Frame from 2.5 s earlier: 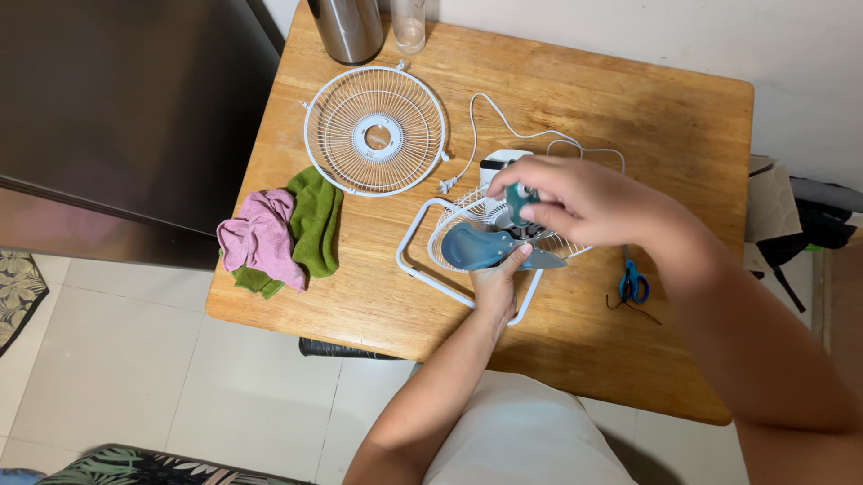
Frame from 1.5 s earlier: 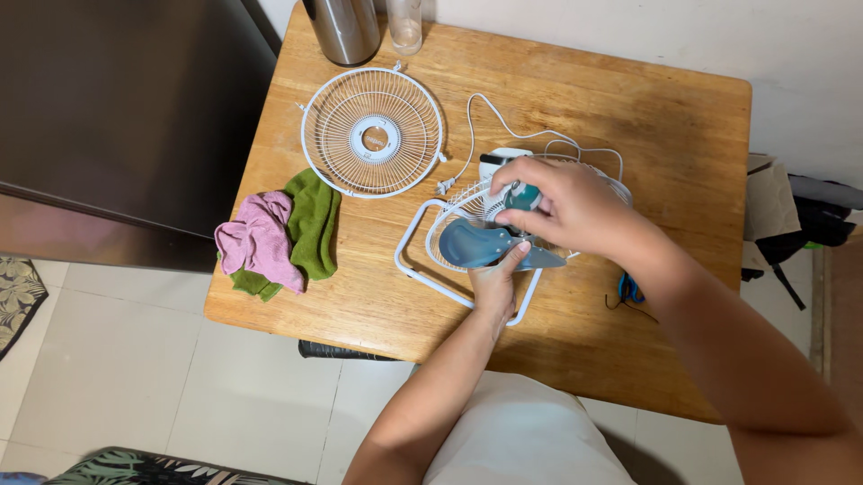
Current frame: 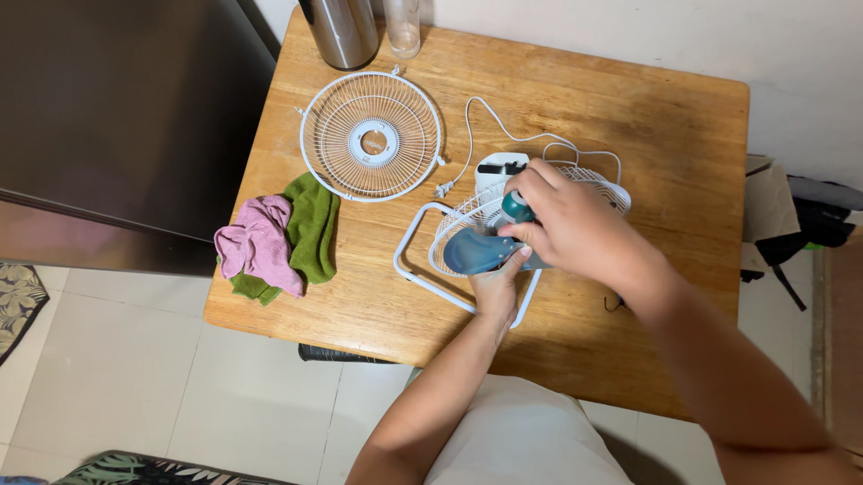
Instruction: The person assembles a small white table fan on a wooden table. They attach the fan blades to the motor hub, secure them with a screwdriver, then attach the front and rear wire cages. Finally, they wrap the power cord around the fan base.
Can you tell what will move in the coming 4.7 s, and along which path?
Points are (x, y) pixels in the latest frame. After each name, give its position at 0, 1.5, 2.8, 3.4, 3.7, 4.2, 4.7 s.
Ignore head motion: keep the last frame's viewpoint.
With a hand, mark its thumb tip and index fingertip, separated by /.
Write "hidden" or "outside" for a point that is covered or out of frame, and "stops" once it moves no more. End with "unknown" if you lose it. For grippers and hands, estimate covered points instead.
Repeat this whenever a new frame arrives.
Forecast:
white table fan with blue blades: (502, 226) (509, 225) (508, 227) (509, 227) (523, 218) (537, 221) (529, 244)
teal-handled screwdriver: (516, 207) (545, 194) (557, 209) (554, 212) (634, 203) (602, 294) (595, 281)
left hand: (528, 250)/(507, 232) (506, 316)/(488, 315) (507, 230)/(483, 202) (510, 233)/(484, 202) (509, 232)/(482, 199) (488, 230)/(469, 207) (464, 259)/(450, 237)
right hand: (503, 234)/(516, 196) (516, 219)/(528, 178) (559, 212)/(542, 189) (542, 219)/(545, 186) (685, 203)/(694, 174) (618, 327)/(621, 321) (574, 304)/(585, 291)

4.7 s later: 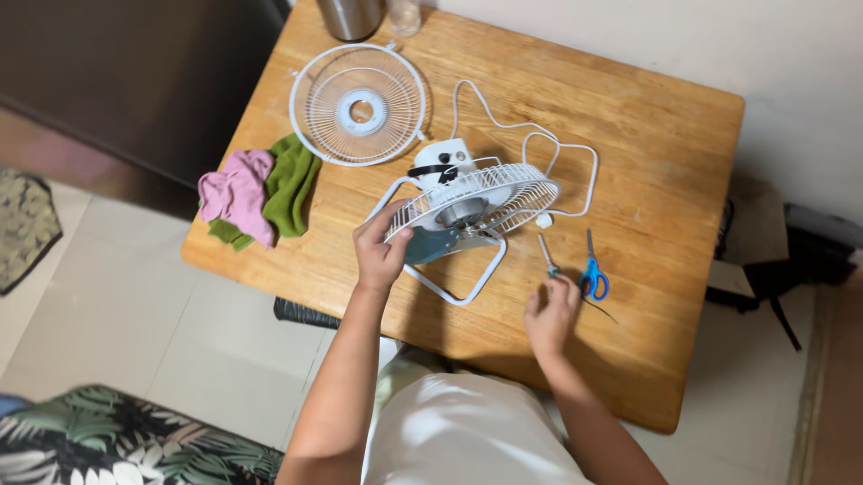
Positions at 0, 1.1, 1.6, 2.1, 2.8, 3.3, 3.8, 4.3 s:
white table fan with blue blades: (462, 209) (456, 209) (457, 214) (475, 217) (478, 201) (479, 204) (473, 206) (470, 203)
teal-handled screwdriver: (553, 269) (566, 290) stops
small round white knob: (543, 220) hidden hidden hidden hidden (578, 211) (559, 150) hidden
left hand: (413, 223)/(405, 202) (393, 172)/(402, 166) (367, 173)/(383, 175) (392, 238)/(390, 239) (435, 228)/(425, 206) (448, 225)/(449, 192) (412, 175)/(427, 158) (431, 182)/(427, 158)
right hand: (535, 292)/(546, 281) (495, 277)/(508, 263) (479, 290)/(506, 281) (507, 278)/(518, 269) (544, 237)/(549, 221) (574, 217)/(576, 204) (558, 165)/(568, 145) (508, 161)/(496, 143)

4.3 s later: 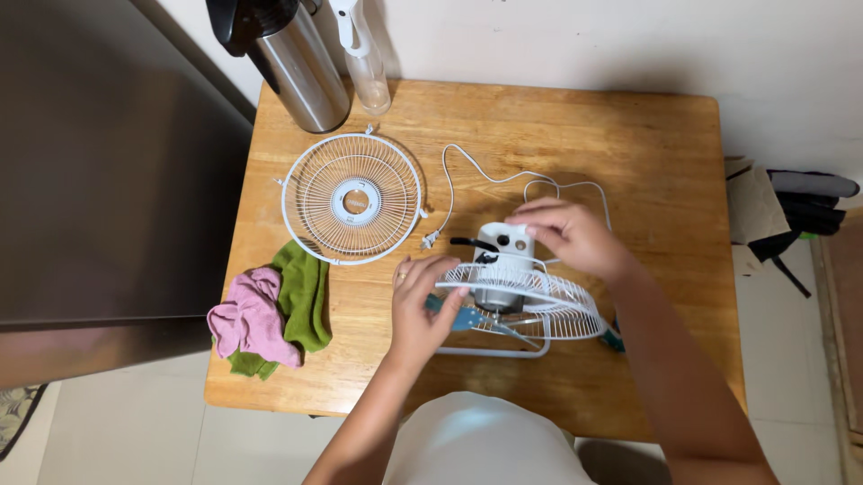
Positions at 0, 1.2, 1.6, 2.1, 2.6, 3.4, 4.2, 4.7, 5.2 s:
white table fan with blue blades: (503, 290) (506, 287) (506, 289) (505, 293) (501, 302) (502, 302) (502, 312) stops
round white wire front cage: (352, 198) (352, 198) (352, 198) (352, 198) (352, 198) (352, 198) (352, 198) (362, 196) (341, 305)
small round white knob: hidden (511, 234) (507, 238) (506, 239) (507, 247) (506, 245) (503, 260) stops
left hand: (464, 287)/(454, 264) (454, 269)/(455, 262) (453, 273)/(453, 262) (449, 275)/(453, 264) (423, 228)/(441, 229) (500, 252)/(497, 258) (401, 241)/(389, 221) (377, 256)/(381, 249) (302, 321)/(305, 311)
right hand: (528, 234)/(512, 219) (522, 243)/(505, 230) (519, 243)/(498, 235) (511, 245)/(493, 237) (508, 240)/(507, 219) (506, 245)/(503, 238) (500, 249)/(502, 214) (393, 324)/(386, 305) (362, 346)/(378, 273)

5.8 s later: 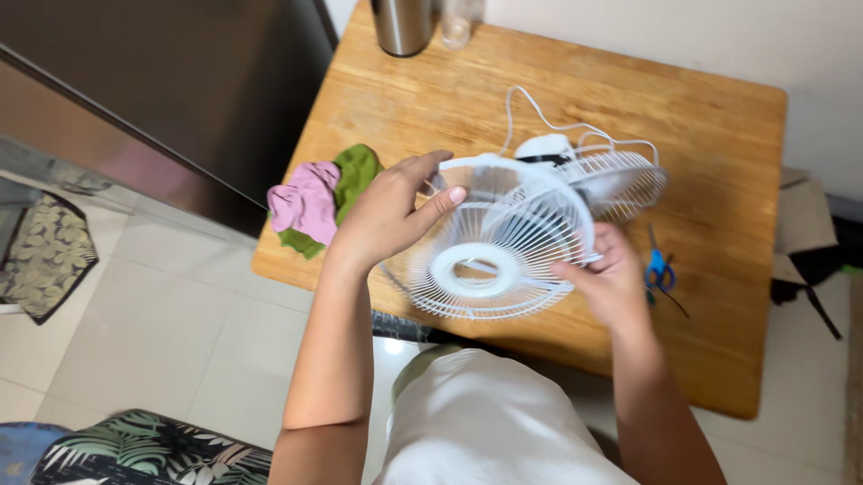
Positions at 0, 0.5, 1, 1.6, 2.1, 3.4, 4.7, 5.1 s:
round white wire front cage: (496, 240) (614, 249) (624, 269) (558, 225) (558, 228) (570, 247) (547, 246) (551, 237)
left hand: (467, 193)/(451, 154) (514, 196)/(527, 191) (526, 227)/(540, 186) (488, 170)/(490, 150) (517, 195)/(506, 157) (520, 172)/(543, 184) (496, 178)/(509, 156) (497, 179)/(512, 157)
right hand: (555, 269)/(572, 235) (706, 285)/(713, 255) (720, 291)/(728, 257) (642, 248)/(660, 215) (628, 255)/(652, 209) (661, 254)/(669, 195) (634, 258)/(644, 211) (625, 265)/(643, 216)

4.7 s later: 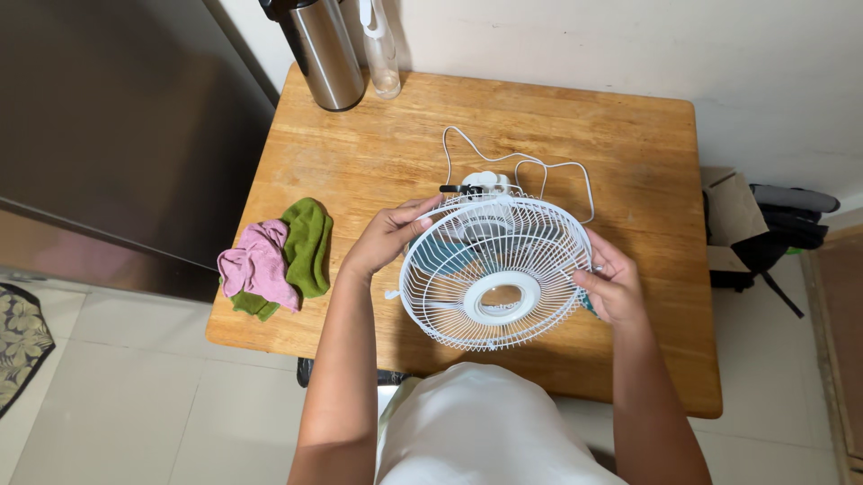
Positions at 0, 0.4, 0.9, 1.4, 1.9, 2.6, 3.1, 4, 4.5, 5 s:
white table fan with blue blades: (488, 224) (491, 227) (492, 233) (496, 231) (496, 231) (496, 231) (498, 238) (495, 236) (503, 240) (505, 236)
round white wire front cage: (496, 275) (495, 267) (497, 255) stops
left hand: (432, 221)/(441, 198) (432, 222)/(444, 199) (413, 211)/(429, 198) (403, 249)/(405, 238) (403, 249)/(407, 243) (503, 249)/(506, 210) (518, 269)/(526, 207) (521, 267)/(531, 207) (421, 211)/(421, 202) (434, 272)/(421, 244)
right hand: (575, 276)/(578, 230) (568, 285)/(577, 235) (565, 280)/(576, 233) (558, 270)/(572, 226) (561, 268)/(577, 235) (560, 273)/(580, 246) (553, 267)/(586, 245) (556, 268)/(578, 243) (543, 279)/(576, 235) (540, 276)/(572, 231)

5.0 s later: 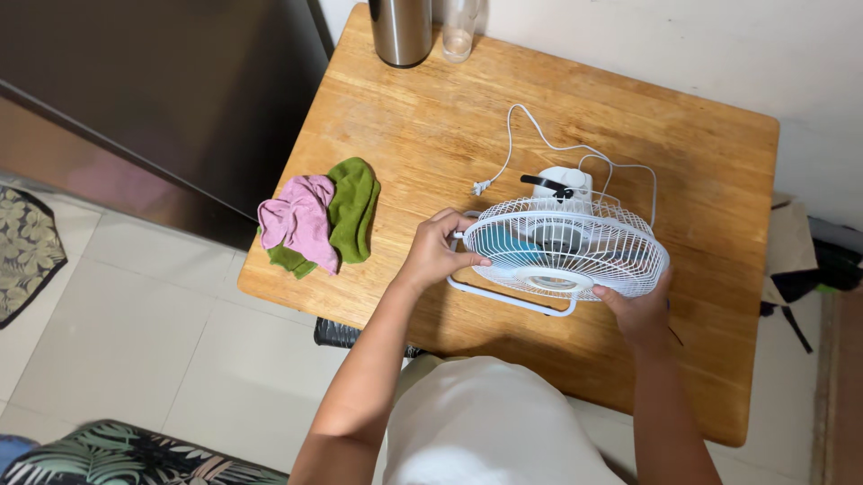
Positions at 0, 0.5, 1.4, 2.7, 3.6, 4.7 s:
left hand: (488, 266)/(478, 233) (471, 193)/(496, 215) (468, 198)/(491, 223) (600, 285)/(604, 209) (594, 279)/(585, 220) (460, 219)/(463, 241)
right hand: (597, 287)/(641, 246) (594, 289)/(641, 256) (595, 288)/(639, 261) (535, 272)/(525, 262) (654, 273)/(631, 274) (662, 277)/(644, 268)

